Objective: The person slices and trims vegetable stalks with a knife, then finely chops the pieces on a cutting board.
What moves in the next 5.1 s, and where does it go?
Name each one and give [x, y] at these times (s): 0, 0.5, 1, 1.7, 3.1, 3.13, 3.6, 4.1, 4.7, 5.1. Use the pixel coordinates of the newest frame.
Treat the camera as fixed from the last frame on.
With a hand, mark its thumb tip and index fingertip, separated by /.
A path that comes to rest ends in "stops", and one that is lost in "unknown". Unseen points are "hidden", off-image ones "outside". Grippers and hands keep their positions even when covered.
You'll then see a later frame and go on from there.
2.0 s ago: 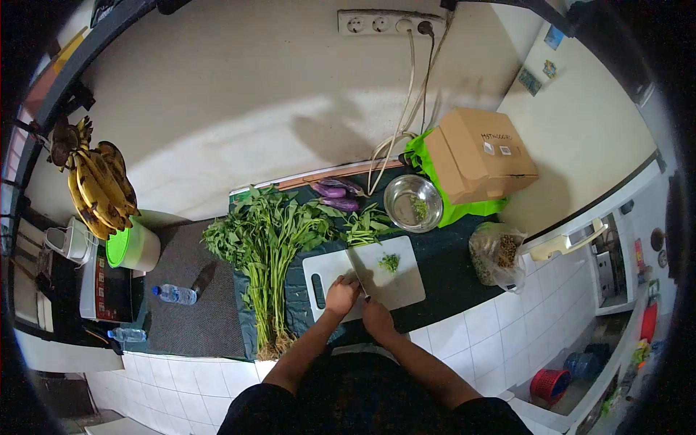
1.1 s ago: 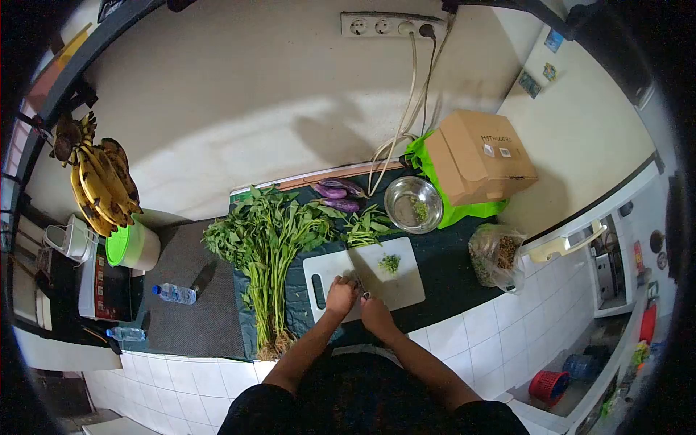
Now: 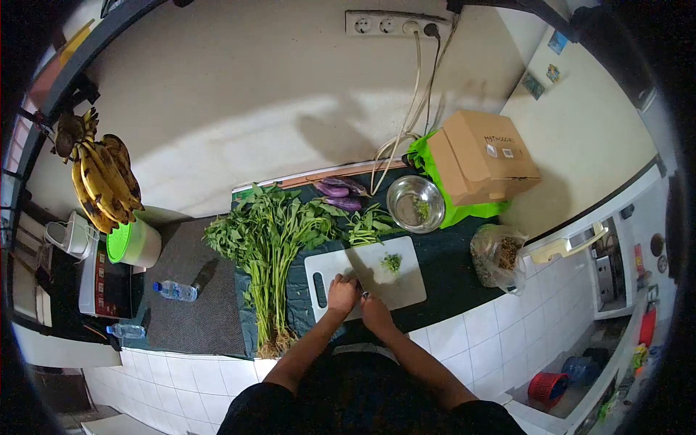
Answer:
large kitchen knife: [360, 286] [359, 284] [357, 286] [376, 293] [391, 292] [391, 291] [383, 294] [378, 295] [374, 286] [372, 285]
left hand: [358, 289]/[355, 286] [359, 287]/[356, 286] [357, 287]/[353, 286] [360, 287]/[357, 284] [364, 281]/[366, 277] stops
right hand: [362, 299]/[368, 302] [362, 298]/[368, 302] [361, 303]/[366, 304] [377, 310]/[386, 309] [392, 308]/[401, 307] [392, 308]/[401, 308] [385, 312]/[394, 315] [381, 311]/[389, 314] [376, 301]/[383, 301] [374, 297]/[380, 300]

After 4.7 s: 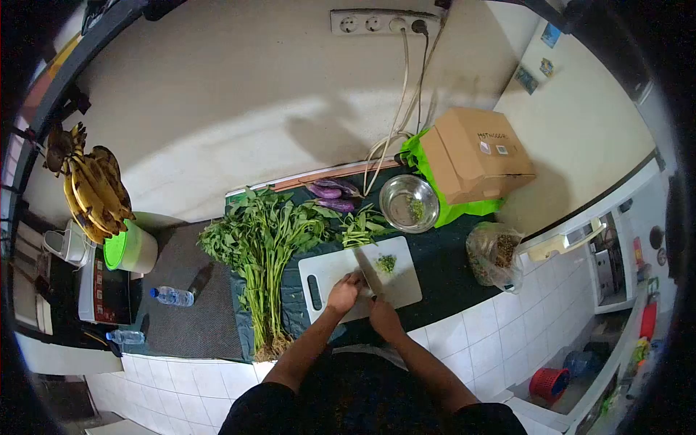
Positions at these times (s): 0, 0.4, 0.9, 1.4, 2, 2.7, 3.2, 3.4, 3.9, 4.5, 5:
right hand: [371, 303]/[378, 302] [369, 299]/[375, 302] [367, 297]/[375, 300] [364, 299]/[371, 302] [363, 296]/[371, 299] [363, 295]/[370, 297] [360, 297]/[367, 299] stops

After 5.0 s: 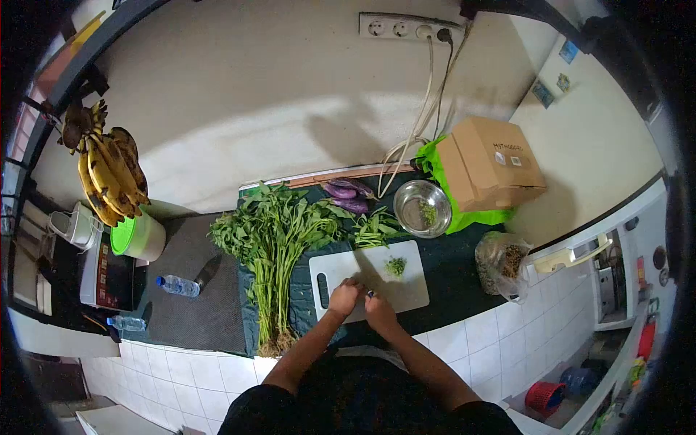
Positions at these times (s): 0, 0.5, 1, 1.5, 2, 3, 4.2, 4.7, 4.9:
large kitchen knife: [365, 287] [365, 288] [365, 292] [364, 288] [363, 290] [361, 290] [363, 298] [385, 296] [406, 284]
left hand: [357, 293]/[361, 287] [360, 295]/[363, 290] [356, 295]/[359, 291] [356, 298]/[359, 291] [355, 294]/[356, 291] [356, 293]/[355, 288] [355, 292]/[351, 288] [371, 289]/[367, 286] [377, 287]/[377, 280]
right hand: [365, 298]/[373, 300] [367, 301]/[373, 307] [368, 303]/[375, 306] [365, 301]/[371, 305] [364, 304]/[370, 306] [363, 305]/[370, 310] [366, 310]/[372, 313] [395, 312]/[399, 313] [414, 300]/[419, 301]

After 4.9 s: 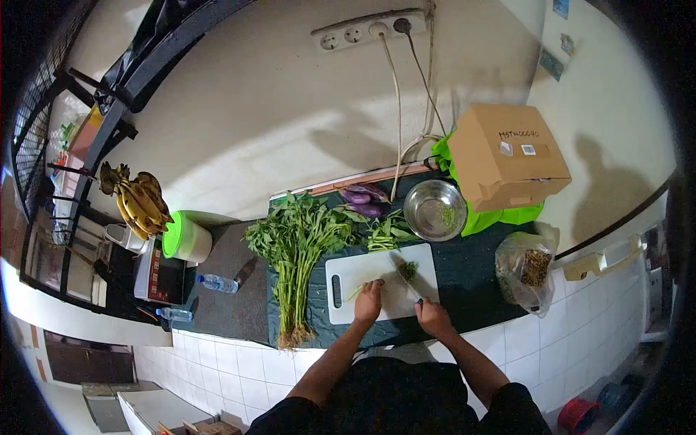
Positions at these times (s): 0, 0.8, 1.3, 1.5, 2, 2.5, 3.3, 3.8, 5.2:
large kitchen knife: [410, 288] [413, 297] [404, 291] [401, 291] [384, 285] [370, 266] [372, 263] [360, 268] [350, 278]
short green vegetable stalk: [360, 289] [350, 288] [376, 286] [376, 286] [358, 290] [357, 292] [355, 289] [350, 289] [350, 294]
left hand: [378, 290]/[380, 284] [361, 293]/[359, 286] [380, 288]/[378, 281] [378, 289]/[379, 286] [354, 295]/[358, 284] [359, 295]/[364, 287] [362, 294]/[360, 279] [358, 296]/[354, 278] [351, 300]/[350, 279]
right hand: [416, 306]/[424, 307] [426, 316]/[435, 315] [415, 315]/[424, 316] [414, 313]/[422, 315] [394, 307]/[402, 301] [388, 311]/[377, 301] [399, 305]/[375, 302] [389, 315]/[372, 303] [379, 324]/[368, 303]

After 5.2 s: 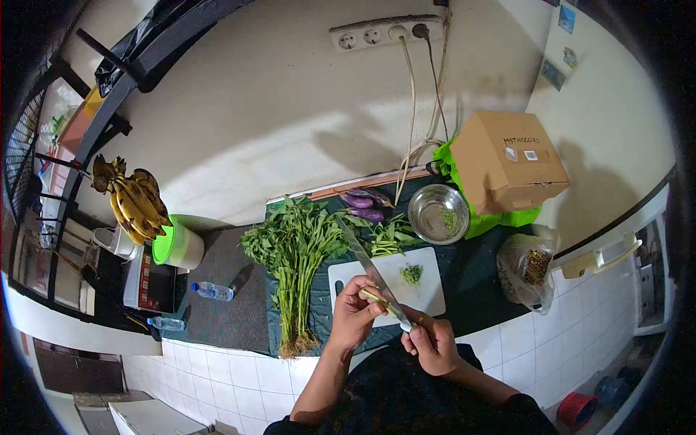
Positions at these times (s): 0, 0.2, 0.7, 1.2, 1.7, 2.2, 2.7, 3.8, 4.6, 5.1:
large kitchen knife: [380, 283] [377, 283] [374, 287] [374, 286] [372, 285] [369, 286] [370, 286] [363, 305] [364, 303] [371, 287]
short green vegetable stalk: [377, 299] [377, 299] [378, 303] [382, 310] [387, 314] [385, 312] [387, 314] [382, 329] [384, 334] [391, 330]
left hand: [380, 305]/[375, 284] [381, 306]/[376, 286] [388, 314]/[377, 290] [377, 310]/[377, 296] [374, 306]/[376, 300] [373, 306]/[375, 299] [373, 306]/[375, 302] [363, 317]/[372, 317] [374, 324]/[372, 320] [374, 318]/[377, 315]
right hand: [413, 327]/[397, 307] [411, 328]/[397, 306] [404, 331]/[395, 318] [408, 330]/[394, 313] [407, 332]/[393, 311] [402, 332]/[391, 309] [401, 333]/[392, 308] [389, 342]/[385, 325] [387, 340]/[382, 318] [397, 328]/[385, 311]

